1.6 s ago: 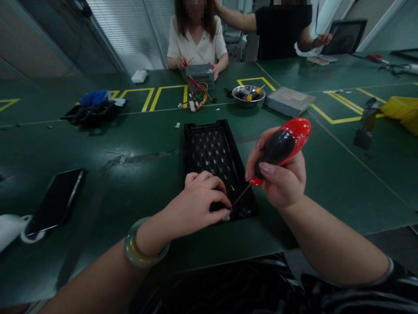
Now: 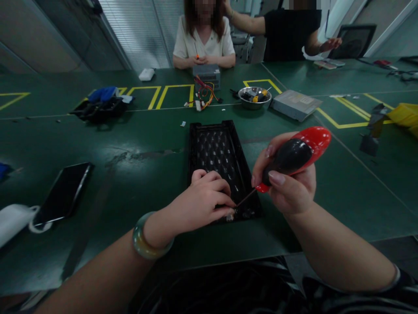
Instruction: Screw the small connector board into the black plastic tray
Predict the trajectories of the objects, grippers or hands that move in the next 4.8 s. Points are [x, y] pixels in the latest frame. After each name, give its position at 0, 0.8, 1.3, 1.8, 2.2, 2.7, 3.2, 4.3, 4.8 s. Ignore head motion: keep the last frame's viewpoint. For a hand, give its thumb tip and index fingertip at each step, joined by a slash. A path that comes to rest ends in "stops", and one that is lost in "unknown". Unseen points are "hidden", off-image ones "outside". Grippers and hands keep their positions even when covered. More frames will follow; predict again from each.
red and black screwdriver: [289, 160] [268, 172] [261, 170] [255, 173] [259, 169] [257, 171] [278, 156] [285, 141] [232, 163]
small connector board: [227, 215] [226, 218] [225, 218] [225, 218] [226, 218] [225, 218] [226, 218] [224, 221] [215, 219]
left hand: [235, 212]/[235, 209] [235, 214]/[235, 212] [234, 215]/[233, 211] [234, 215]/[233, 210] [233, 216]/[234, 211] [234, 216]/[233, 211] [233, 217]/[234, 212] [238, 214]/[238, 200] [226, 183]/[223, 170]
right hand: [266, 173]/[269, 155] [259, 185]/[249, 157] [246, 198]/[238, 160] [244, 192]/[241, 166] [256, 190]/[238, 158] [247, 188]/[241, 165] [281, 158]/[267, 144] [297, 128]/[287, 123] [233, 164]/[217, 153]

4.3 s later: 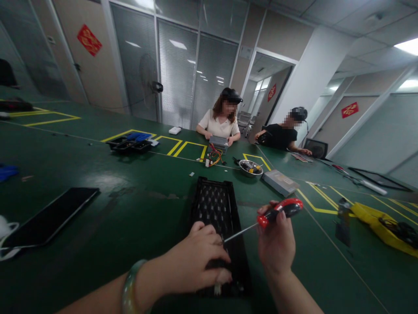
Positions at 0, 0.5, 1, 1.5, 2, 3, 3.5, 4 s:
red and black screwdriver: [272, 215] [229, 223] [225, 227] [221, 230] [220, 230] [289, 241] [329, 259] [332, 261]
black plastic tray: [217, 225] [217, 225] [217, 225] [217, 225] [215, 231] [305, 247] [343, 265] [341, 263]
small connector board: [214, 290] [205, 286] [205, 286] [205, 286] [205, 286] outside outside outside
left hand: [231, 281]/[231, 266] [224, 243]/[223, 228] [222, 241]/[229, 225] [218, 228]/[220, 228] [197, 205]/[191, 191] [196, 196]/[196, 195] stops
right hand: [279, 211]/[273, 204] [231, 224]/[221, 212] [225, 229]/[213, 220] [225, 227]/[211, 223] [236, 222]/[238, 210] [330, 245]/[325, 242] [377, 269]/[362, 269] [379, 310]/[365, 301]

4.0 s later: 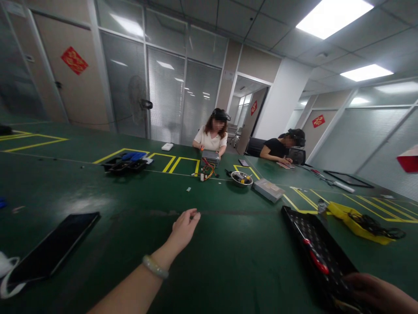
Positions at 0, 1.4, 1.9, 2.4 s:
right hand: [352, 289]/[342, 284] [349, 307]/[345, 308] unknown

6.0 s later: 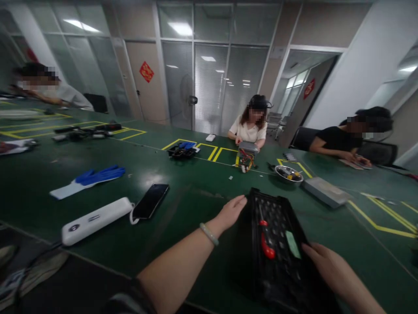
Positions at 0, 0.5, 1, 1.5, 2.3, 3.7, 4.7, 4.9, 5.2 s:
red and black screwdriver: hidden [243, 226] [246, 226] [286, 205] [292, 210] [296, 208] stops
left hand: [245, 199]/[245, 196] [238, 202]/[235, 193] [236, 196]/[234, 192] [239, 197]/[237, 194] [254, 265]/[244, 264] [268, 241]/[269, 229] [274, 252]/[270, 226] stops

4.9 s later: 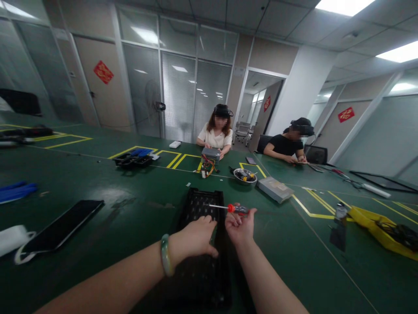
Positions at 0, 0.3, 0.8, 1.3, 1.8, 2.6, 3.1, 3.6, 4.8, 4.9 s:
red and black screwdriver: [235, 208] [236, 208] [236, 209] [236, 208] [240, 201] [207, 220] [217, 215] [219, 211] [211, 218] [210, 221]
small connector board: [214, 235] [214, 234] [213, 228] [196, 220] [184, 204] [192, 214] [198, 221] [198, 215] [193, 217] [193, 221]
left hand: [215, 259]/[218, 231] [216, 256]/[218, 230] [210, 236]/[218, 230] [193, 228]/[202, 213] [180, 206]/[187, 196] [196, 226]/[201, 227] [196, 226]/[200, 225] [192, 215]/[195, 220] [190, 215]/[197, 206] [191, 215]/[199, 209]
right hand: [253, 207]/[240, 207] [253, 207]/[240, 207] [252, 207]/[240, 207] [253, 207]/[241, 206] [246, 199]/[244, 198] [201, 230]/[199, 222] [209, 220]/[210, 214] [210, 219]/[213, 210] [199, 232]/[205, 217] [198, 232]/[203, 219]

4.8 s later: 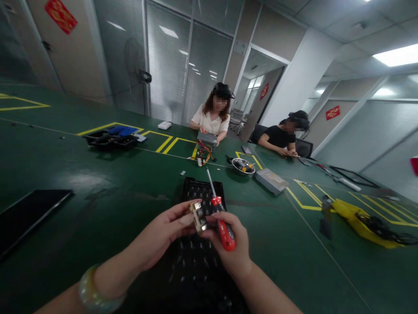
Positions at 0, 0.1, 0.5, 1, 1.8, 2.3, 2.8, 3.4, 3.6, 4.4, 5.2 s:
red and black screwdriver: [221, 218] [221, 221] [221, 214] [219, 216] [222, 215] [223, 213] [228, 208] [228, 209] [228, 209] [228, 209] [231, 207]
small connector board: [199, 217] [199, 221] [201, 229] [200, 233] [205, 230] [205, 228] [204, 241] [204, 282] [204, 281] [199, 302] [192, 303]
left hand: [195, 214]/[201, 202] [196, 215]/[203, 205] [199, 223]/[204, 216] [203, 230]/[205, 228] [200, 236]/[208, 229] [200, 234]/[205, 224] [200, 248]/[201, 242] [198, 294]/[197, 285] [203, 290]/[197, 286] [192, 297]/[186, 305] [197, 248]/[195, 249]
right hand: [206, 233]/[215, 217] [206, 235]/[213, 219] [209, 226]/[216, 212] [210, 222]/[215, 212] [213, 219]/[217, 211] [213, 217]/[218, 210] [224, 208]/[224, 199] [227, 206]/[223, 199] [227, 206]/[222, 200] [226, 207]/[221, 201] [227, 205]/[227, 198]

